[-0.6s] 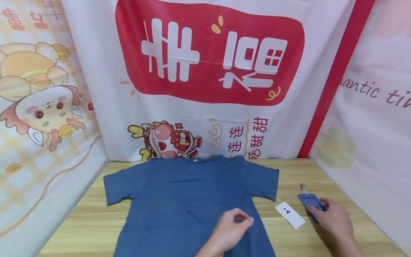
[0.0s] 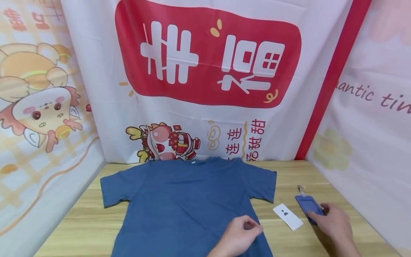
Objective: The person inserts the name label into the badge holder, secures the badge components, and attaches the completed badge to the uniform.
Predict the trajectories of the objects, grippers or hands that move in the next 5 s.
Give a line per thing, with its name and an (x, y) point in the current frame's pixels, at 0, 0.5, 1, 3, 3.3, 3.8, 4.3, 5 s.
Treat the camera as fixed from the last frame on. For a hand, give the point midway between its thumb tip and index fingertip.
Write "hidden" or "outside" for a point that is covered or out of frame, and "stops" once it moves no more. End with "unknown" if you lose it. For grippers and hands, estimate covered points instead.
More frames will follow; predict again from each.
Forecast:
blue badge holder with metal clip: (310, 208) (309, 208) (309, 210) (294, 200) (284, 201) (277, 203) (271, 206) (265, 208)
left hand: (257, 226) (259, 225) (280, 218) (278, 209) (268, 206) (263, 205) (262, 206) (253, 208)
right hand: (311, 207) (310, 212) (313, 217) (296, 200) (285, 202) (278, 204) (272, 206) (265, 209)

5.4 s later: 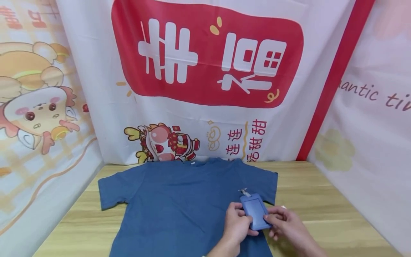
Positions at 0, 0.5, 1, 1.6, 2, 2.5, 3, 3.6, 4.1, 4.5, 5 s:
blue badge holder with metal clip: (256, 211) (240, 210) (225, 209) (212, 205) (204, 199) (199, 203) (197, 207) (197, 210) (199, 210) (200, 214) (200, 216)
left hand: (244, 211) (229, 207) (214, 205) (201, 200) (192, 196) (191, 191) (188, 187) (192, 188) (194, 190) (194, 193) (193, 194)
right hand: (260, 213) (244, 214) (228, 213) (215, 208) (207, 202) (203, 206) (202, 209) (202, 212) (203, 213) stops

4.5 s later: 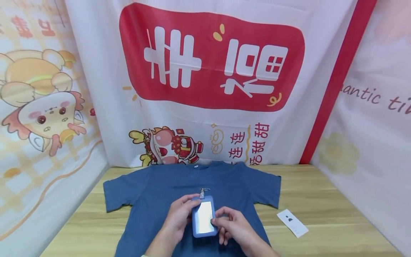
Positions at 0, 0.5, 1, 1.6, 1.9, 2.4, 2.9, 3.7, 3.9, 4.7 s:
blue badge holder with metal clip: (204, 216) (203, 218) (202, 220) (202, 221) (202, 222) (210, 224) (215, 228) (211, 224) (211, 225) (212, 228)
left hand: (198, 195) (197, 197) (196, 197) (196, 197) (197, 197) (205, 197) (212, 201) (206, 194) (205, 194) (201, 190)
right hand: (208, 217) (207, 218) (207, 220) (206, 222) (206, 223) (212, 204) (214, 194) (208, 192) (207, 194) (204, 198)

